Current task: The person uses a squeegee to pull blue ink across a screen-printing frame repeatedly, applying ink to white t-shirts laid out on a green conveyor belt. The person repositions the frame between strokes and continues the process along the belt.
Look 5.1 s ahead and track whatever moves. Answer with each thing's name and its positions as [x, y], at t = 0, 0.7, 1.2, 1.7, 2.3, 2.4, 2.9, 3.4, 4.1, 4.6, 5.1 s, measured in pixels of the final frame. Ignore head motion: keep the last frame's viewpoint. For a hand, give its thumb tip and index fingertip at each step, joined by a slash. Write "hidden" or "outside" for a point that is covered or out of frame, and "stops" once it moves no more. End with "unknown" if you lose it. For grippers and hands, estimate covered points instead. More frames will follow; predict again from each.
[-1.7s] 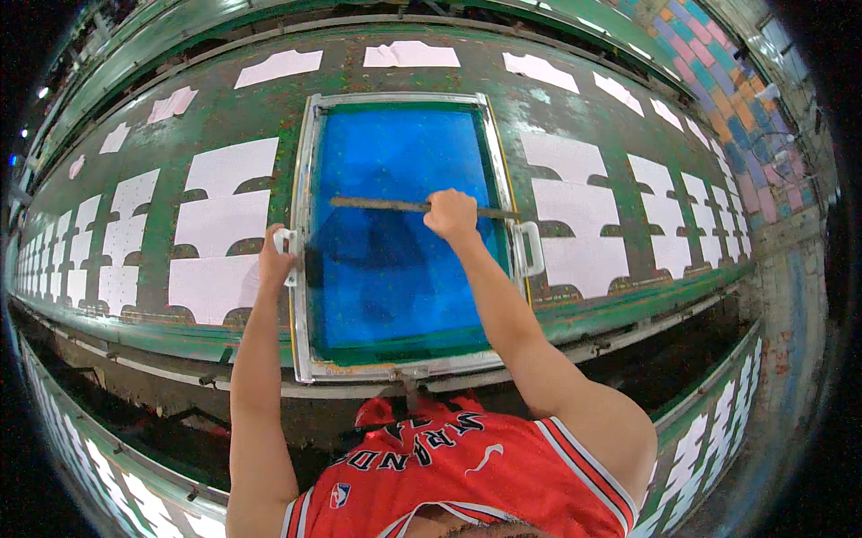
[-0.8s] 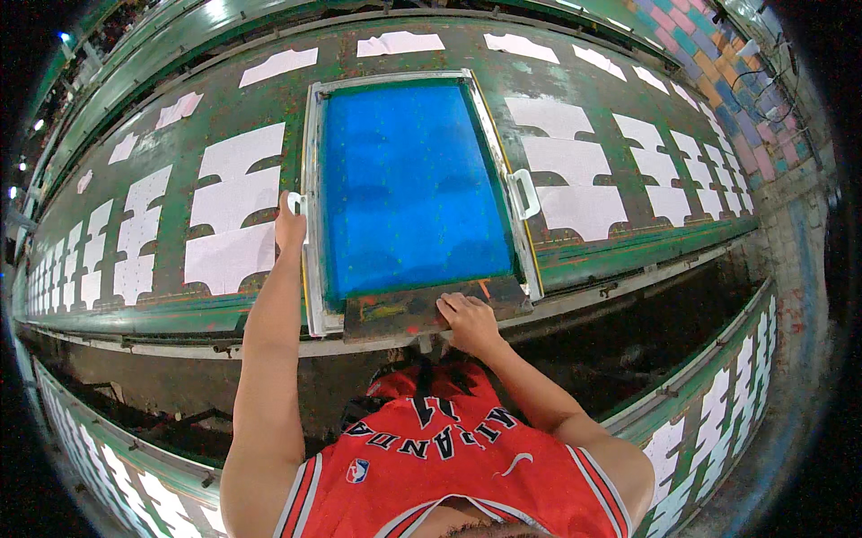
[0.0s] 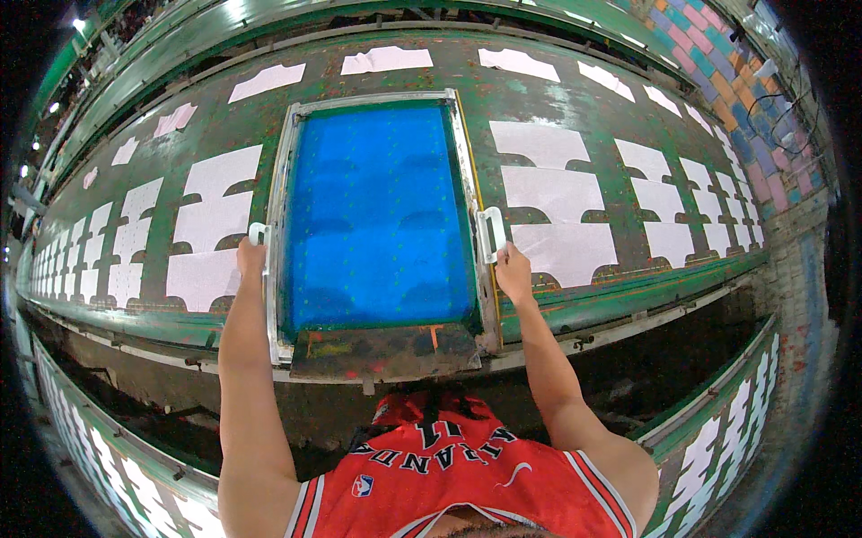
blue screen-printing frame with white handles: [376, 219] [378, 213] [479, 185] [623, 223] [618, 214] [617, 210] [638, 195] [649, 203] [650, 213] [654, 214] [664, 214]
paint-stained wooden squeegee: [385, 350] [384, 351] [477, 343] [619, 357] [619, 340] [621, 335] [657, 298] [669, 292] [668, 296] [672, 296] [677, 294]
left hand: [264, 246]/[254, 243] [258, 240]/[251, 241] [311, 198]/[305, 198] [474, 215]/[470, 210] [483, 206]/[480, 200] [486, 204]/[482, 197] [548, 192]/[540, 184] [588, 216]/[581, 210] [589, 225]/[583, 221] [595, 226]/[589, 223] [598, 230]/[589, 214]
right hand: [501, 251]/[502, 253] [506, 249]/[504, 243] [605, 243]/[603, 234] [698, 274]/[695, 267] [690, 261]/[688, 256] [689, 256]/[687, 251] [699, 225]/[695, 220] [696, 228]/[692, 224] [694, 235]/[692, 232] [697, 237]/[694, 236] [701, 246]/[703, 235]

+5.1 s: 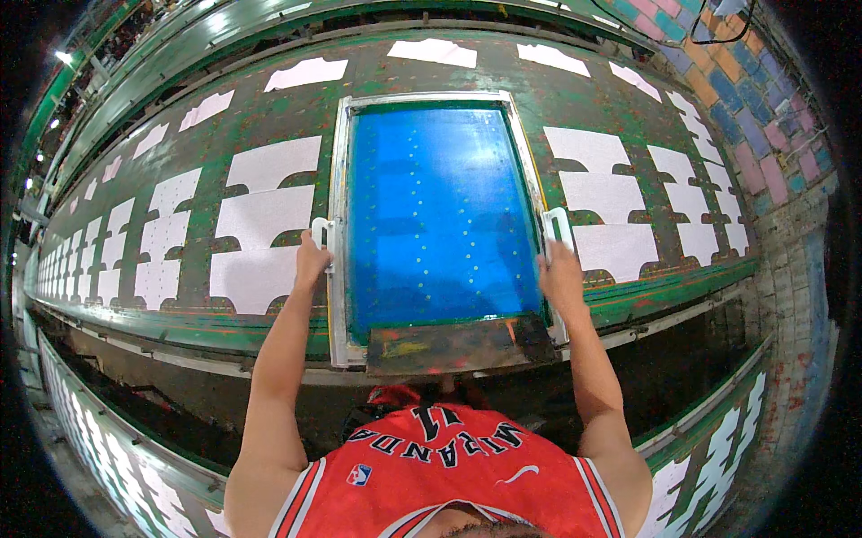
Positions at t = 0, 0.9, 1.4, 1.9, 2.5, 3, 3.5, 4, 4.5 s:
paint-stained wooden squeegee: [459, 344] [460, 324] [457, 345] [454, 244] [436, 122] [429, 106] [445, 157] [457, 305] [454, 348]
left hand: [326, 250]/[314, 232] [331, 233]/[327, 210] [331, 232]/[326, 212] [328, 238]/[324, 217] [323, 244]/[320, 223] [324, 247]/[319, 226] [325, 242]/[320, 222] [325, 235]/[322, 216] [325, 235]/[318, 218]
right hand: [536, 266]/[545, 247] [469, 335]/[474, 326] [472, 361]/[467, 343] [461, 253]/[460, 241] [442, 125]/[445, 123] [442, 104]/[445, 102] [452, 157]/[456, 155] [463, 315]/[465, 306] [471, 373]/[462, 344]

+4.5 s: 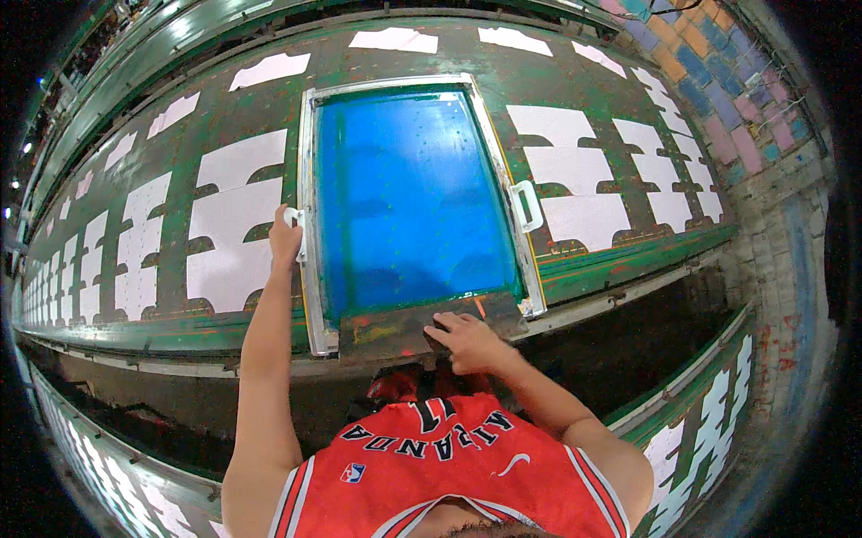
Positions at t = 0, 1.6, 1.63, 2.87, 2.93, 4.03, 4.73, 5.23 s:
blue screen-printing frame with white handles: [411, 202] [437, 169] [438, 168] [478, 157] [478, 155] [598, 167] [623, 170] [653, 175]
paint-stained wooden squeegee: [431, 327] [482, 311] [482, 309] [512, 293] [513, 292] [631, 268] [648, 263] [677, 251]
left hand: [296, 226]/[287, 210] [308, 202]/[302, 207] [309, 204]/[303, 209] [320, 184]/[314, 183] [316, 182]/[308, 181] [479, 177]/[470, 168] [523, 168]/[514, 151] [587, 181]/[581, 167]
right hand: [450, 349]/[438, 321] [570, 173]/[570, 170] [570, 173]/[569, 171] [577, 219]/[575, 190] [576, 217]/[575, 187] [662, 193]/[661, 179] [677, 193]/[677, 183] [695, 190]/[692, 186]

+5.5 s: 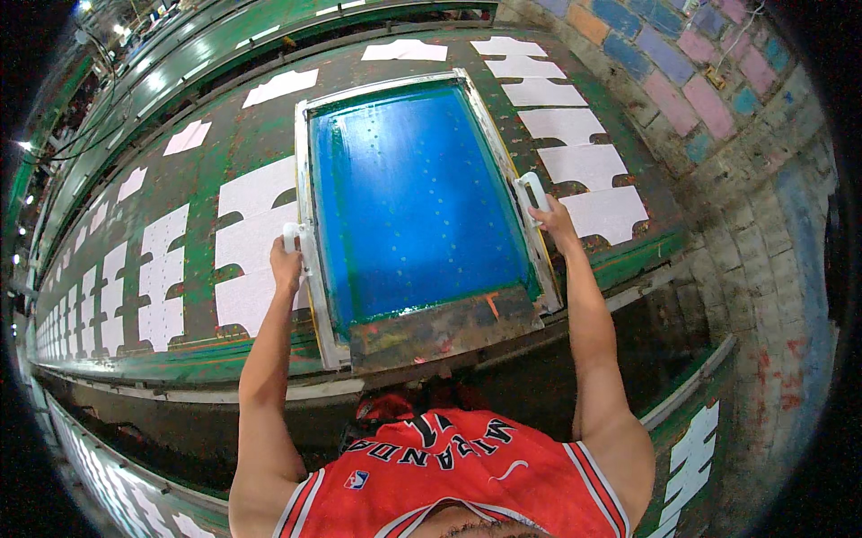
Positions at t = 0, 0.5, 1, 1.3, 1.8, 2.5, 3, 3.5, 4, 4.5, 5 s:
blue screen-printing frame with white handles: [415, 207] [429, 210] [437, 211] [438, 213] [435, 214] [435, 215] [430, 219] [436, 219] [437, 214] [428, 213] [423, 213]
paint-stained wooden squeegee: [444, 330] [461, 334] [469, 331] [470, 333] [471, 332] [463, 309] [469, 280] [475, 328] [464, 274] [431, 161] [407, 110]
left hand: [296, 254]/[292, 237] [309, 260]/[303, 241] [318, 257]/[311, 240] [319, 258]/[313, 241] [328, 255]/[313, 243] [330, 251]/[315, 224] [332, 247]/[321, 221] [332, 245]/[322, 219] [327, 250]/[320, 226] [329, 259]/[319, 233] [330, 259]/[318, 232]
right hand: [530, 207]/[533, 202] [541, 214]/[544, 210] [548, 210]/[550, 209] [548, 211]/[550, 209] [503, 297]/[504, 275] [483, 318]/[482, 302] [477, 290]/[482, 277] [489, 337]/[492, 323] [470, 282]/[470, 271] [438, 164]/[438, 160] [422, 106]/[423, 103]

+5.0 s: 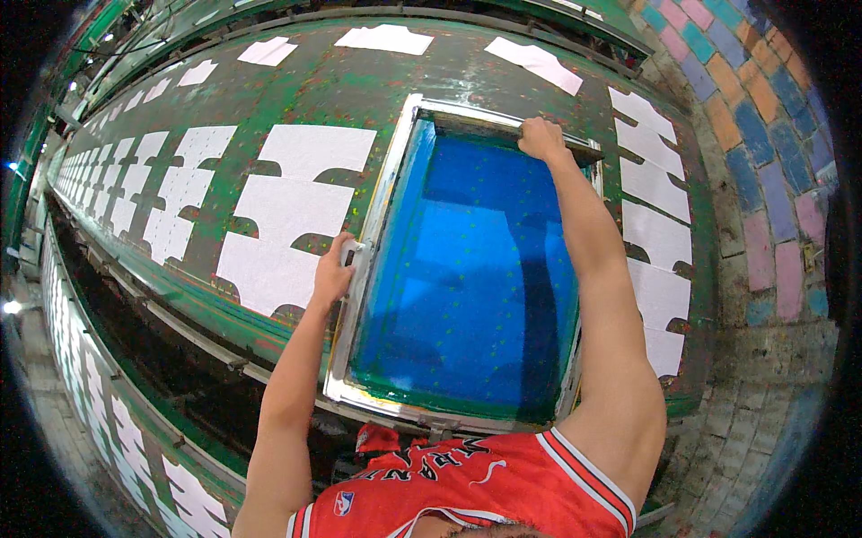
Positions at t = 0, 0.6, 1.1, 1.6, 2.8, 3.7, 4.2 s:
blue screen-printing frame with white handles: [471, 266] [474, 267] [482, 261] [484, 266] [486, 259] [558, 293] [641, 391]
paint-stained wooden squeegee: [509, 137] [517, 142] [497, 284] [463, 399] [457, 388] [454, 432] [523, 474]
left hand: [351, 266]/[350, 234] [351, 264]/[350, 231] [351, 254]/[353, 221] [352, 247]/[355, 213] [346, 236]/[341, 227] [380, 198]/[381, 181] [552, 243]/[562, 219]
right hand: [529, 141]/[530, 137] [524, 146]/[527, 143] [503, 291]/[507, 285] [463, 418]/[471, 400] [594, 316]/[596, 314] [633, 405]/[639, 397] [659, 478]/[663, 472]

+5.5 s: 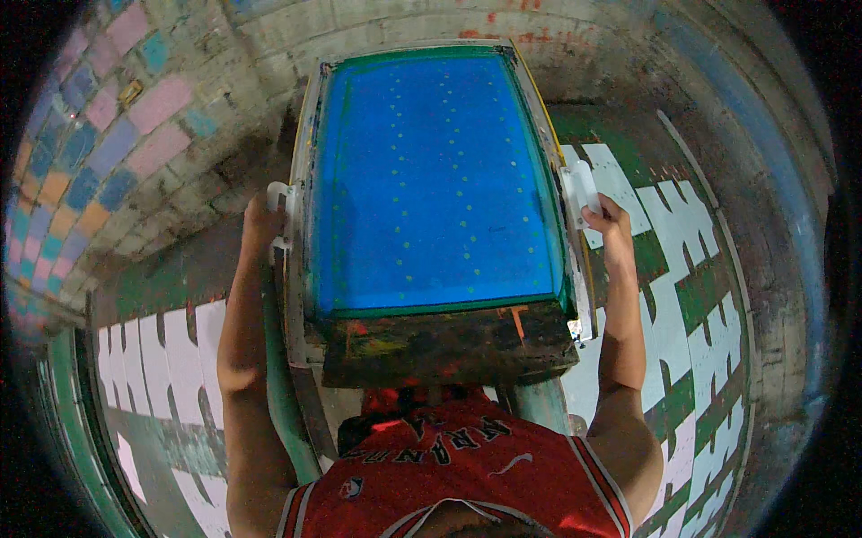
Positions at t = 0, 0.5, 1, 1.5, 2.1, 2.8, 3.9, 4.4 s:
blue screen-printing frame with white handles: [434, 186] [485, 161] [492, 140] [509, 128] [545, 130] [471, 69] [523, 71] [553, 73]
paint-stained wooden squeegee: [448, 347] [440, 307] [433, 266] [436, 233] [463, 217] [388, 128] [438, 101] [463, 85]
left hand: [284, 213]/[277, 202] [349, 139]/[352, 129] [384, 107]/[385, 99] [407, 92]/[410, 86] [447, 84]/[451, 76] [407, 47]/[411, 44] [467, 39]/[474, 36] [514, 43]/[521, 41]
right hand: [584, 212]/[586, 197] [618, 239]/[625, 232] [615, 230]/[621, 229] [611, 218]/[620, 222] [630, 226]/[646, 232] [530, 128]/[547, 139] [561, 130]/[576, 145] [571, 128]/[579, 143]

